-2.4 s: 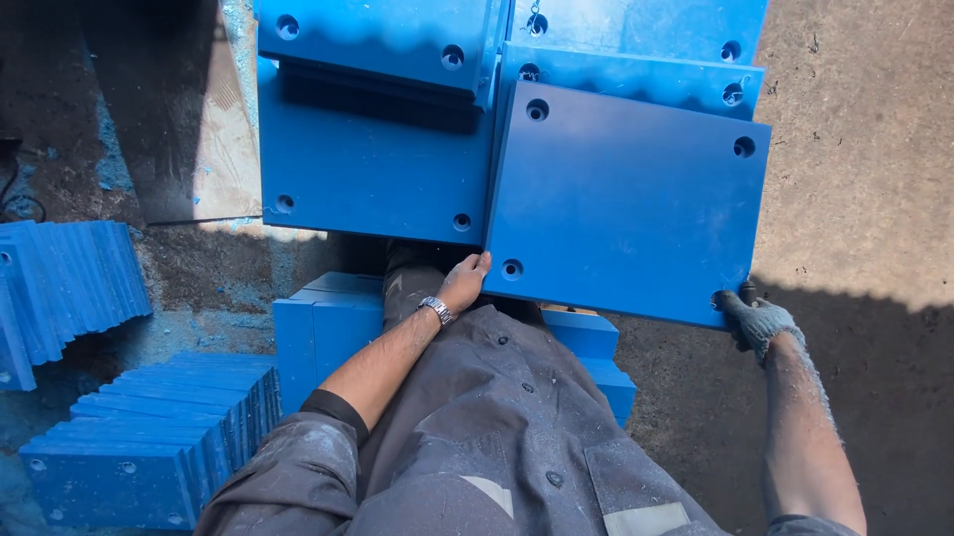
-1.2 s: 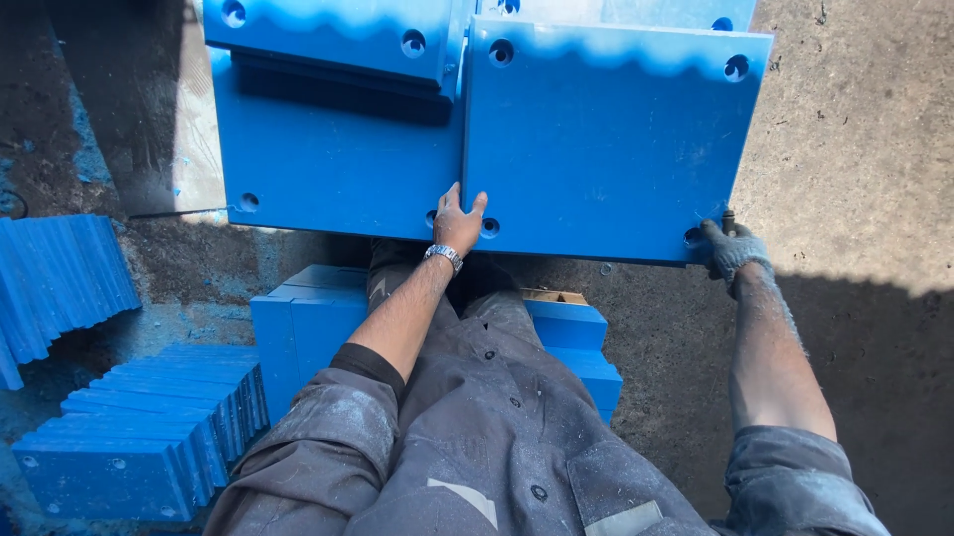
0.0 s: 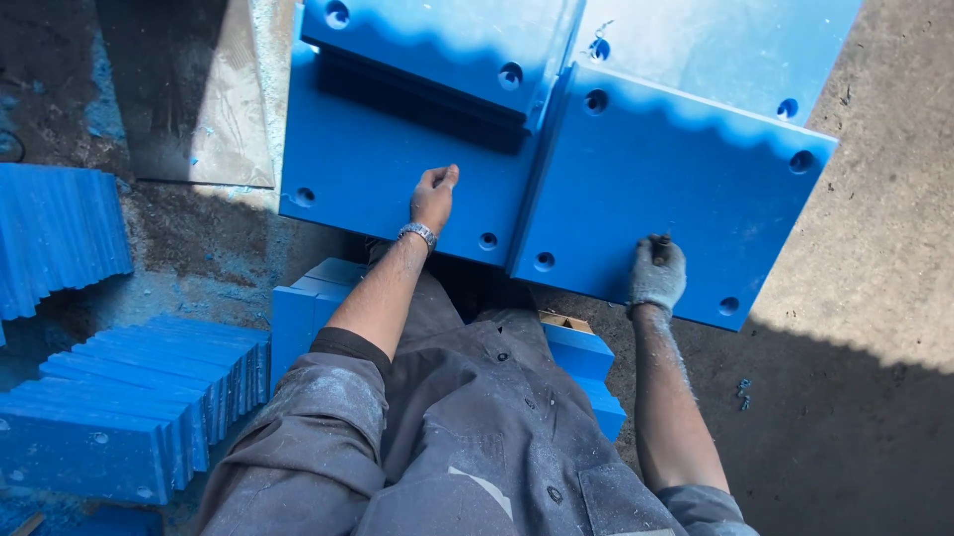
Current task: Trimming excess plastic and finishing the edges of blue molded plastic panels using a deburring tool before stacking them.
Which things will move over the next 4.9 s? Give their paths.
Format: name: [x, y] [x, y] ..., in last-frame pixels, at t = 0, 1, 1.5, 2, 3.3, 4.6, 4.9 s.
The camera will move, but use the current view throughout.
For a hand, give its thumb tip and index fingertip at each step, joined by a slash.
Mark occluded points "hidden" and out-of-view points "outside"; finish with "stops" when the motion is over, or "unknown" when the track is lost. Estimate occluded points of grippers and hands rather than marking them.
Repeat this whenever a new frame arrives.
deburring tool: [660, 249] [550, 89] [460, 143] [281, 258] [214, 205] hidden hidden
blue plastic panel with four holes: [440, 45] outside outside [305, 106] [384, 156] [418, 154] [430, 157]
left hand: [457, 169]/[450, 171] [351, 39]/[326, 29] [276, 45]/[262, 32] [154, 61]/[176, 82] [276, 65]/[276, 59] [302, 25]/[307, 53] [311, 27]/[308, 58]
right hand: [645, 244]/[660, 242] [515, 95]/[533, 118] [427, 135]/[442, 159] [253, 238]/[264, 249] [251, 196]/[243, 201] [279, 201]/[269, 207] [292, 203]/[282, 207]

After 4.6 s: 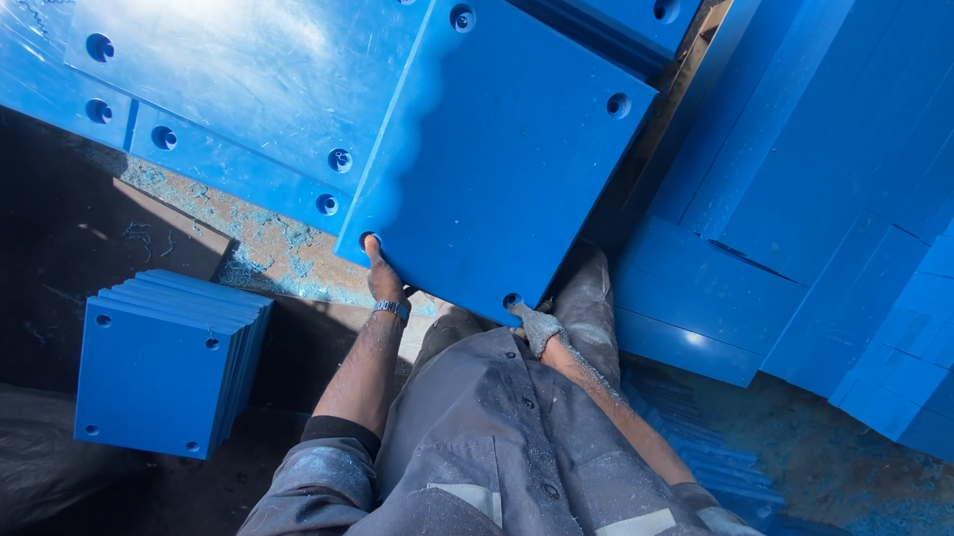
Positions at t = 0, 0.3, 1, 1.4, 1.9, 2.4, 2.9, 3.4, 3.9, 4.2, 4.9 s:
deburring tool: hidden hidden [598, 256] [619, 156] [620, 158] [461, 217] [446, 220] [458, 142] [376, 140] [380, 88] [650, 197]
blue plastic panel with four holes: [495, 156] [502, 143] [503, 151] [497, 144] [486, 138] [482, 162] stops
blue plastic panel with four holes: [246, 74] [246, 74] [246, 74] [246, 74] [246, 74] [254, 111] [207, 128] [129, 187] [125, 273] [175, 301] [380, 284]
left hand: [370, 238]/[388, 246] [373, 230]/[393, 246] [376, 230]/[374, 247] [375, 228]/[373, 236] [380, 232]/[383, 249] [333, 167]/[302, 177] [268, 202]/[238, 226] [240, 244]/[209, 258] [207, 321]/[198, 316] [290, 342]/[295, 338] [435, 376]/[432, 369]
right hand: [513, 306]/[517, 317] [519, 293]/[521, 304] [578, 270]/[587, 260] [594, 170]/[603, 168] [598, 174]/[601, 176] [450, 238]/[450, 237] [435, 242]/[433, 246] [435, 145]/[440, 149] [358, 123]/[381, 137] [346, 100]/[365, 110] [608, 198]/[612, 204]

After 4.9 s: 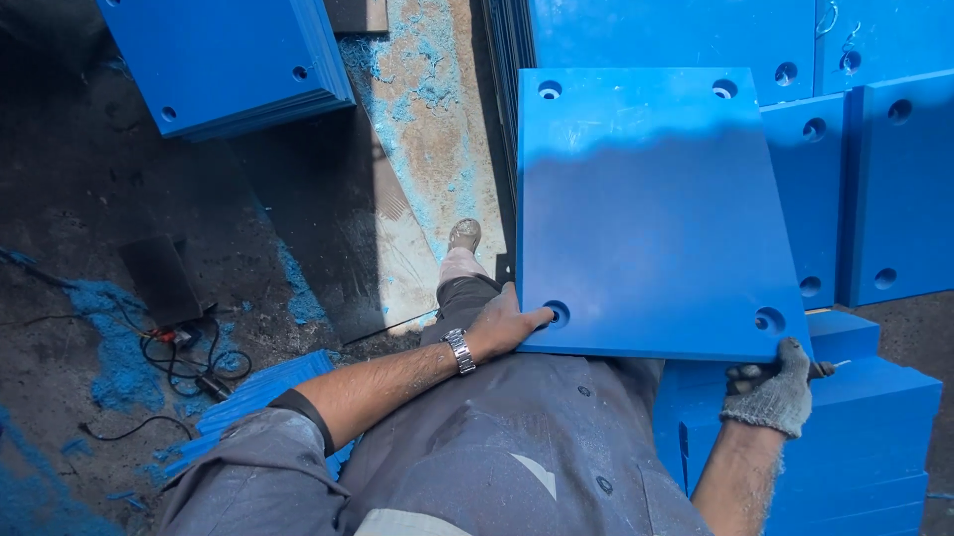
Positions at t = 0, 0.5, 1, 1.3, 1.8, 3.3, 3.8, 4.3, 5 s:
deburring tool: [820, 369] [729, 355] [707, 319] [618, 366] [605, 341] [737, 341] [737, 309] [783, 309] [868, 307]
blue plastic panel with four holes: [653, 216] [641, 195] [641, 198] [651, 232] [747, 240] [755, 240] [742, 220] [740, 221] [717, 231]
left hand: [553, 308]/[525, 299] [535, 301]/[498, 275] [531, 208]/[510, 193] [547, 200]/[516, 165] [677, 172]/[671, 111] [731, 140]/[695, 110] [801, 113]/[749, 102] [797, 109]/[743, 101] [883, 101]/[883, 63]
right hand: [792, 340]/[777, 346] [710, 336]/[710, 348] [683, 323]/[711, 335] [601, 367]/[618, 382] [590, 336]/[592, 357] [760, 338]/[716, 340] [744, 320]/[735, 314] [766, 300]/[746, 297] [875, 285]/[867, 307]

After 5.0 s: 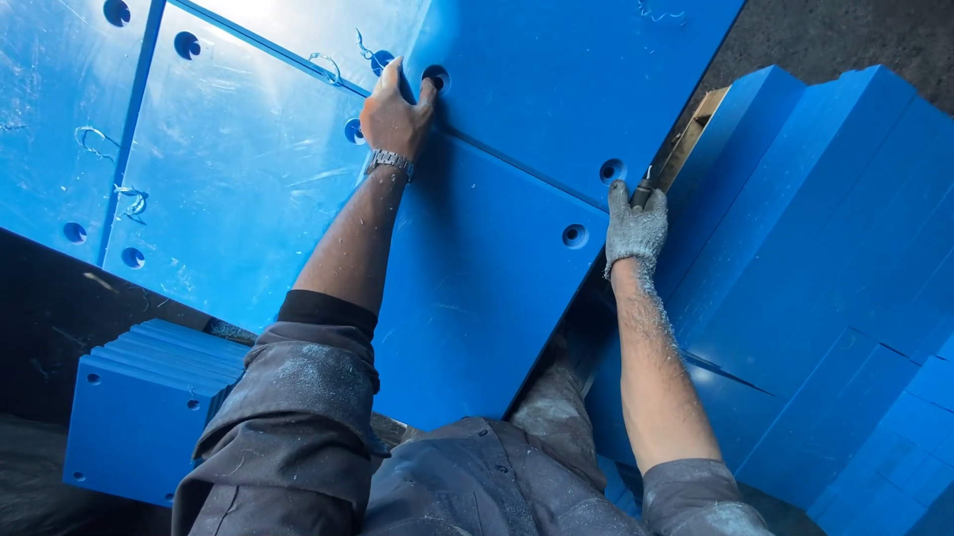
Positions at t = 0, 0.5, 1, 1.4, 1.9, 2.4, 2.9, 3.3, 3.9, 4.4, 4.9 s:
deburring tool: [642, 192] [623, 265] [361, 377] [312, 377] [258, 487] [143, 457] [144, 466] [147, 448] [150, 456] [184, 419] [175, 419]
left hand: [430, 78]/[395, 56] [403, 267]/[366, 233] [342, 439]/[343, 436] [309, 508]/[318, 505] outside/[207, 522] [145, 472]/[162, 468] [149, 466]/[165, 477] [146, 451]/[168, 456] [158, 475]/[154, 459] [197, 461]/[155, 466] [204, 456]/[150, 466]
right hand: [619, 180]/[650, 182] [605, 256]/[618, 251] [350, 391]/[366, 376] [301, 389]/[317, 380] [246, 480]/[263, 469] [187, 351]/[215, 325] [341, 38]/[382, 23] outside [131, 460]/[159, 445] [181, 427]/[193, 417] [174, 425]/[182, 416]

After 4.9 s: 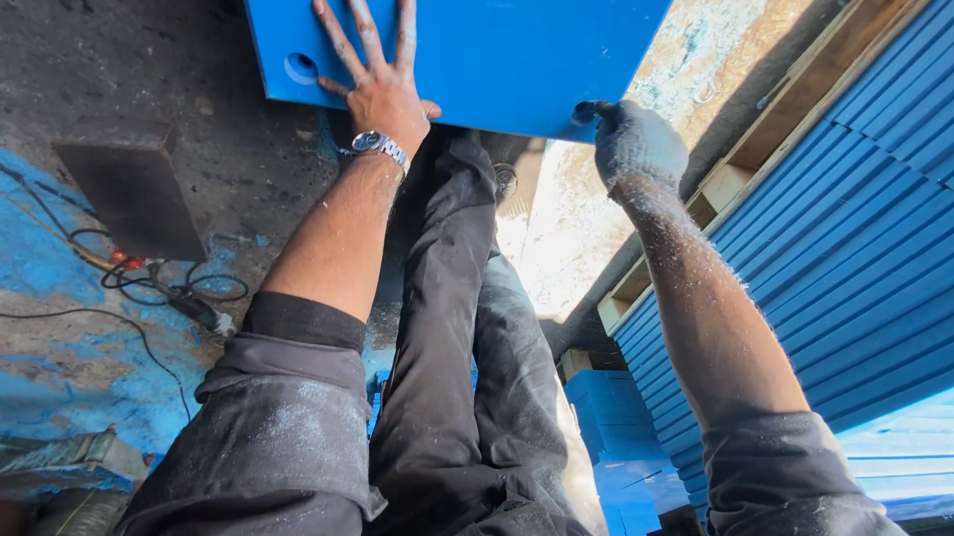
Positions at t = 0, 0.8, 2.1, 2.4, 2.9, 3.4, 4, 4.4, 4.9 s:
deburring tool: [599, 110] [603, 141] outside outside outside outside outside outside [279, 66]
left hand: [437, 103]/outside [439, 112]/outside [489, 82]/outside [482, 80]/outside [424, 52]/outside [367, 35]/outside [372, 41]/outside [362, 50]/outside [353, 117]/[240, 54]
right hand: [596, 124]/[609, 129] [623, 130]/[606, 123] outside outside outside outside outside outside [282, 80]/[299, 59]

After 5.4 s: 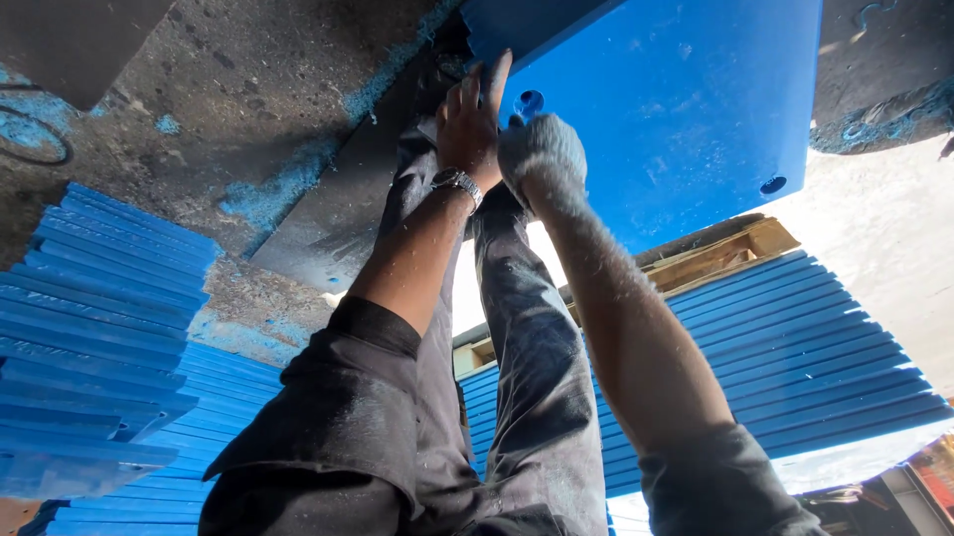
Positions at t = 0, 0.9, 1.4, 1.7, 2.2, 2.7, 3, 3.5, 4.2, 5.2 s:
deburring tool: [517, 124] [622, 263] [628, 265] [610, 293] [661, 467] outside [668, 448] [645, 275] [637, 254] [750, 214]
blue plastic panel with four holes: [671, 112] [653, 141] [652, 146] [657, 156] [754, 366] [797, 495] [794, 524] hidden hidden hidden
left hand: [533, 133]/[500, 52] [483, 63]/[472, 66] [554, 90]/[511, 65] [556, 68]/[508, 61] [735, 254]/[697, 226] [811, 470]/[796, 420] [746, 444]/[729, 429] [572, 193]/[610, 152] [583, 168]/[678, 138] [590, 161]/[681, 132]
right hand: [518, 123]/[530, 155] [626, 258]/[619, 265] [619, 254]/[608, 254] [604, 288]/[593, 286] [666, 463]/[652, 455] outside [677, 445]/[653, 441] [647, 279]/[638, 276] [639, 256]/[630, 262] [753, 221]/[737, 224]

